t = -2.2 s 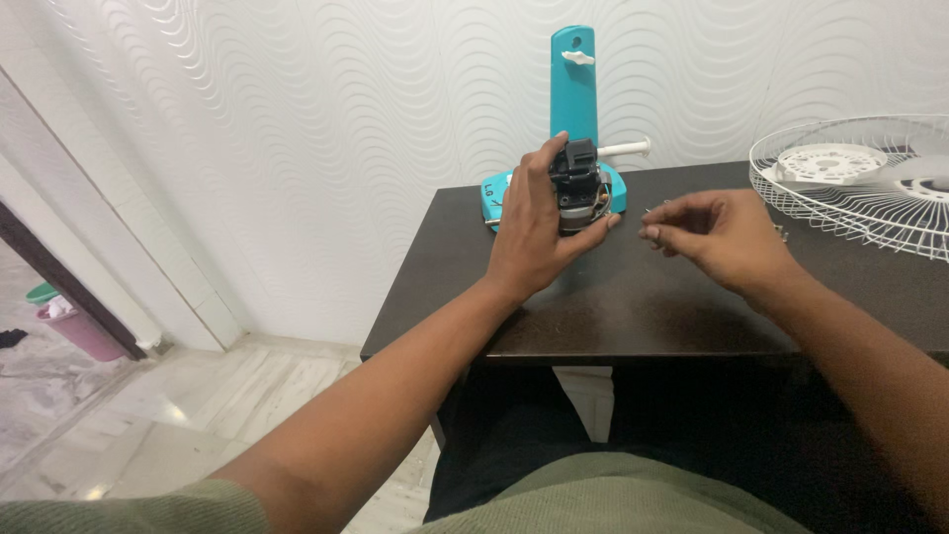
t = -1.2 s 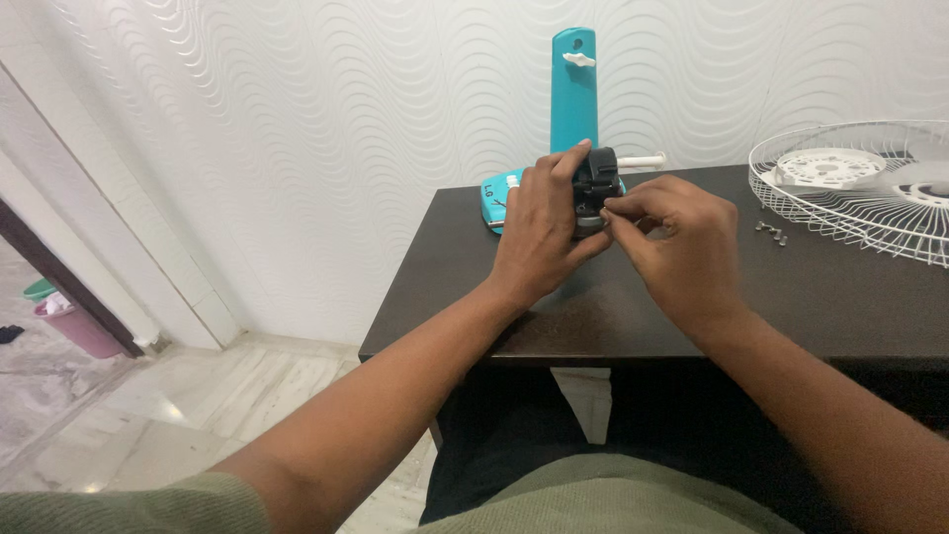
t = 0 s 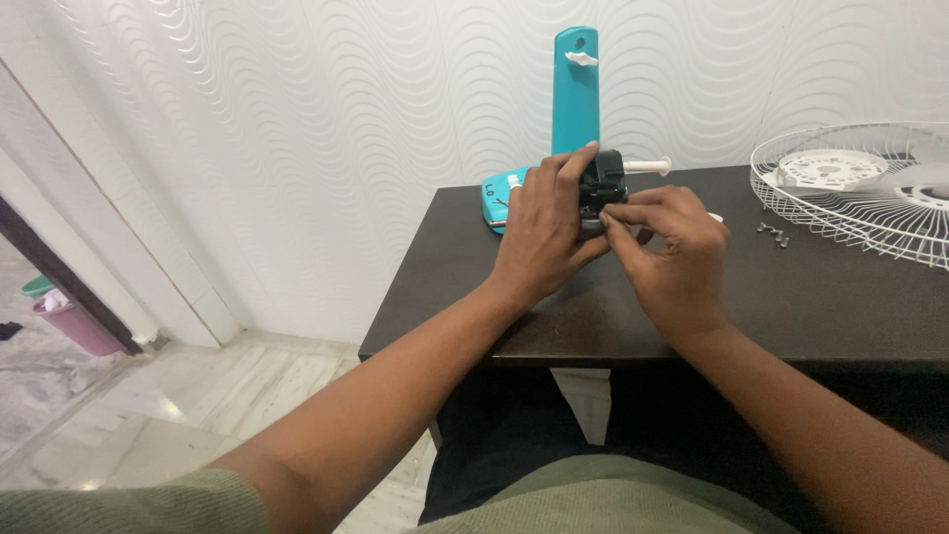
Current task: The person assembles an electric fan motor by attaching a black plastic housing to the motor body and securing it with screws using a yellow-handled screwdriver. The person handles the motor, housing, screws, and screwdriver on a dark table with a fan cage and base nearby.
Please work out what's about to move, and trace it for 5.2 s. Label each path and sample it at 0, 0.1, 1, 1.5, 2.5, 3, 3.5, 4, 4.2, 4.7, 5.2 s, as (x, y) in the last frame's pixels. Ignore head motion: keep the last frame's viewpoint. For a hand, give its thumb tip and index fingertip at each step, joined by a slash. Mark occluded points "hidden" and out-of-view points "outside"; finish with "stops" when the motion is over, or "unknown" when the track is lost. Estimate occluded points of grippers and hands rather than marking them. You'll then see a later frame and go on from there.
fan motor with black plastic housing: (596, 191) (598, 190) (598, 193) (596, 193) (595, 195) (600, 204) (601, 208) (602, 210) (603, 214) (607, 226) (609, 223)
yellow-handled screwdriver: hidden hidden hidden hidden (705, 205) (673, 229) (671, 234) (665, 243) (664, 246) (671, 249) (678, 235)
left hand: (621, 236)/(589, 143) (623, 235)/(589, 142) (616, 237)/(596, 147) (615, 234)/(594, 145) (608, 236)/(597, 152) (607, 244)/(611, 163) (608, 247)/(614, 164) (608, 251)/(619, 169) (605, 249)/(622, 174) (595, 264)/(634, 188) (593, 266)/(639, 187)
right hand: (609, 219)/(609, 207) (606, 221)/(606, 204) (623, 247)/(609, 215) (650, 234)/(628, 210) (709, 214)/(714, 204) (671, 239)/(671, 221) (671, 246)/(667, 227) (664, 248)/(665, 234) (663, 250)/(667, 242) (653, 265)/(661, 238) (665, 249)/(682, 226)

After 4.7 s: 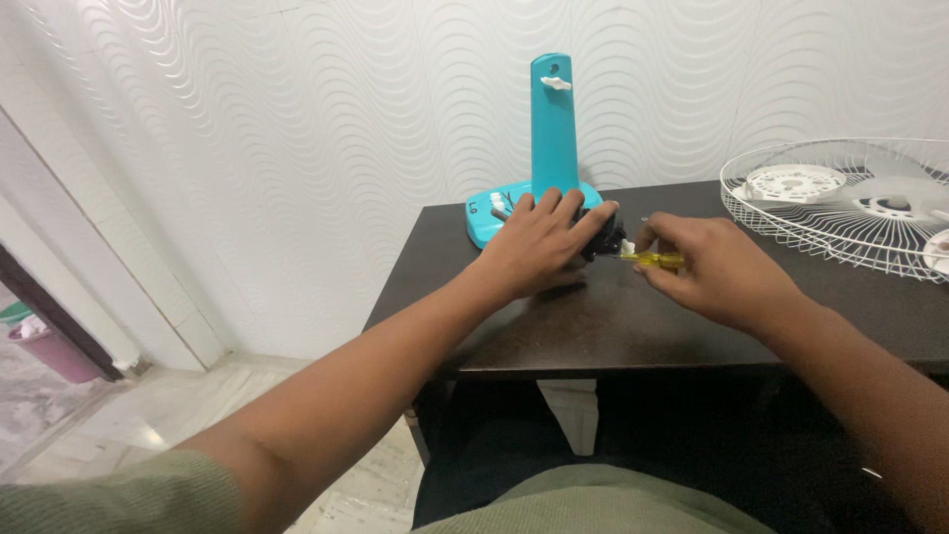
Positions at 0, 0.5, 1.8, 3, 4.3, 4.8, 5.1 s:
fan motor with black plastic housing: (587, 237) (589, 234) (589, 234) (590, 235) (578, 231) (555, 191) (551, 192)
yellow-handled screwdriver: (648, 258) (655, 245) (655, 235) (650, 241) (664, 196) (660, 218) (625, 179)
left hand: (577, 274)/(611, 200) (575, 276)/(617, 199) (575, 279)/(616, 201) (595, 261)/(612, 196) (585, 257)/(581, 195) (580, 205)/(531, 148) (568, 187)/(527, 150)
right hand: (632, 274)/(639, 248) (643, 259)/(658, 236) (634, 244)/(652, 236) (632, 257)/(649, 235) (657, 219)/(638, 203) (625, 251)/(625, 199) (568, 271)/(593, 180)

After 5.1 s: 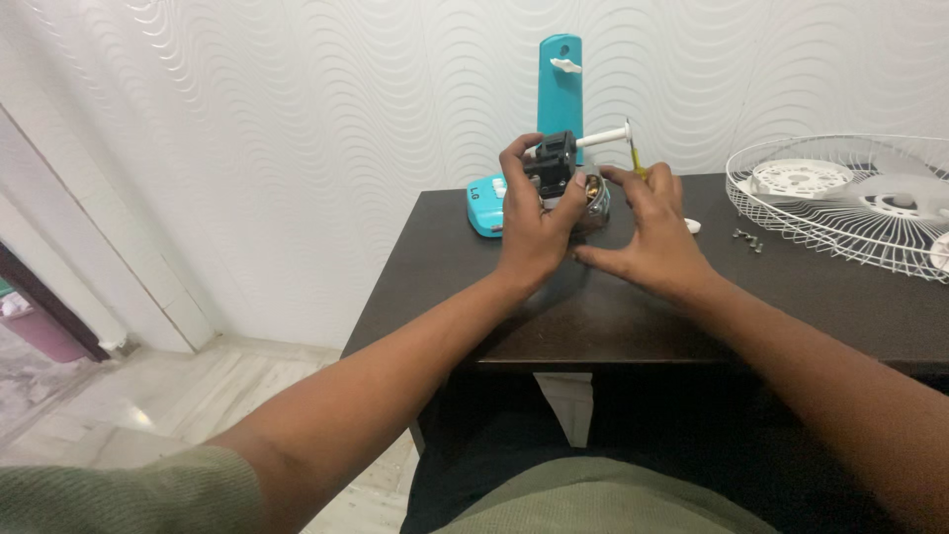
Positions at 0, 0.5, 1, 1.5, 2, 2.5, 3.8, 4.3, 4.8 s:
fan motor with black plastic housing: (564, 181) (595, 181) (614, 183) (621, 181) (624, 181) (628, 185) (555, 208) (549, 218) (538, 208)
yellow-handled screwdriver: (639, 171) (648, 196) hidden hidden hidden hidden (648, 233) (660, 246) (646, 218)
left hand: (581, 177)/(540, 138) (613, 181)/(570, 144) (645, 220)/(593, 142) (658, 219)/(600, 141) (662, 214)/(593, 134) (660, 221)/(620, 128) (562, 257)/(582, 178) (551, 245)/(590, 201) (540, 251)/(570, 184)
right hand: (576, 262)/(606, 171) (600, 229)/(615, 175) (640, 232)/(617, 179) (648, 229)/(624, 185) (653, 228)/(626, 186) (650, 231)/(628, 185) (652, 237)/(652, 218) (646, 249)/(642, 239) (635, 227)/(636, 215)

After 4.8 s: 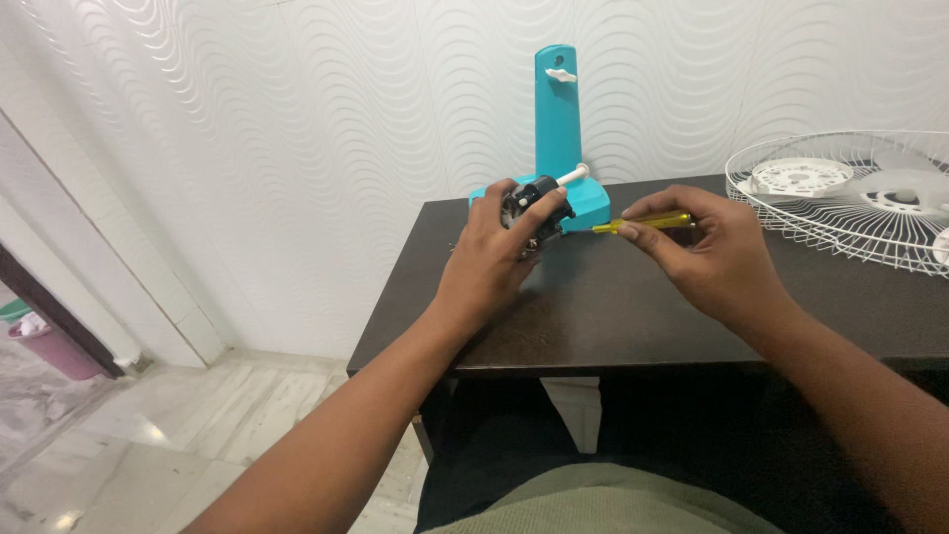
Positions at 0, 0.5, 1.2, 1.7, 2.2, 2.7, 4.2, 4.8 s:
fan motor with black plastic housing: (531, 217) (525, 219) (527, 219) (527, 219) (528, 220) (530, 221) (579, 246) (580, 242)
yellow-handled screwdriver: (638, 224) (613, 215) (612, 211) (612, 218) (609, 211) (609, 208) (656, 241) (651, 245)
left hand: (535, 260)/(561, 193) (536, 261)/(554, 190) (536, 264)/(558, 195) (537, 264)/(559, 195) (538, 264)/(559, 195) (540, 264)/(561, 199) (539, 278)/(628, 242) (537, 274)/(626, 234)
right hand: (628, 233)/(628, 222) (598, 235)/(603, 219) (595, 231)/(601, 216) (587, 238)/(600, 224) (595, 229)/(602, 217) (598, 224)/(608, 211) (642, 245)/(657, 244) (654, 240)/(671, 248)

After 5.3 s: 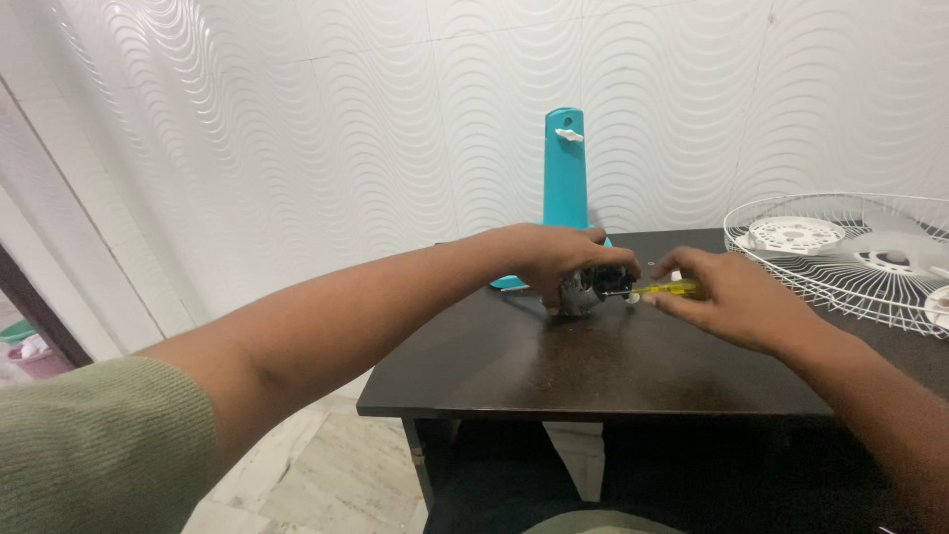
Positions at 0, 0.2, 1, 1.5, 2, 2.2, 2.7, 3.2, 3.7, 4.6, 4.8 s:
right hand: (648, 295)/(668, 290) (654, 296)/(677, 299) (656, 288)/(679, 286) (651, 289)/(663, 281) (644, 297)/(657, 285) (644, 300)/(657, 290) (642, 293)/(649, 273) (650, 295)/(663, 292) (645, 293)/(660, 294) (635, 291)/(639, 285) (635, 292)/(640, 285)

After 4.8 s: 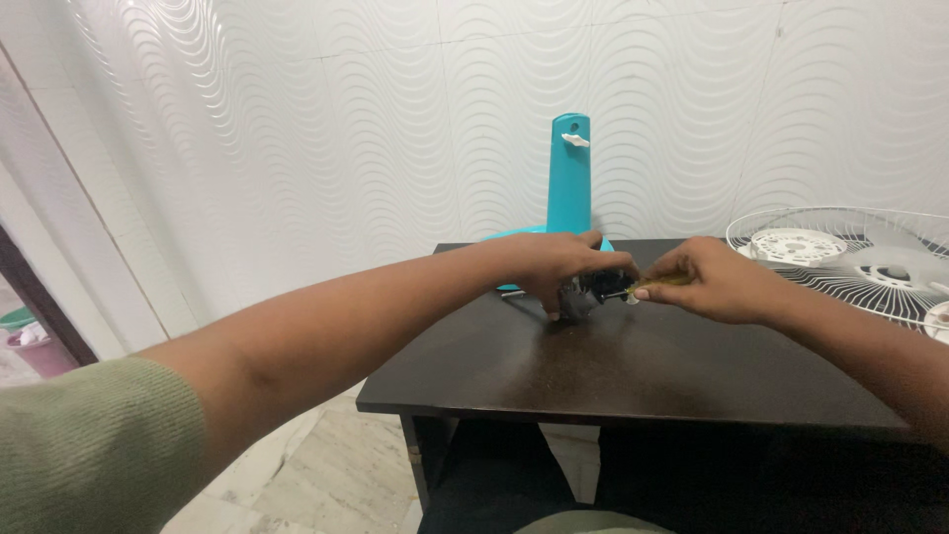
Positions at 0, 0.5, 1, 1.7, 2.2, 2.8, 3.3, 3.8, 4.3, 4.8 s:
fan motor with black plastic housing: (592, 288) (589, 285) (586, 283) (583, 283) (580, 282) (572, 285) (570, 287) (571, 289) (571, 289) (566, 276)
yellow-handled screwdriver: (652, 283) (650, 292) (643, 301) (643, 300) (677, 326) (686, 323) stops
small metal screw: hidden hidden hidden hidden hidden hidden (738, 297) (739, 248) (756, 258) (689, 271)
left hand: (549, 321)/(637, 278) (543, 325)/(622, 258) (560, 324)/(586, 274) (558, 325)/(579, 276) (563, 322)/(577, 271) (565, 317)/(584, 252) (562, 320)/(580, 254) (563, 323)/(580, 255) (563, 322)/(581, 254) (571, 308)/(569, 232)
right hand: (635, 297)/(640, 291) (635, 312)/(634, 291) (629, 312)/(624, 293) (620, 303)/(623, 294) (656, 339)/(660, 330) (733, 285)/(750, 279) (743, 307)/(751, 292) (748, 256)/(759, 248) (762, 265)/(774, 262) (697, 277)/(699, 270)

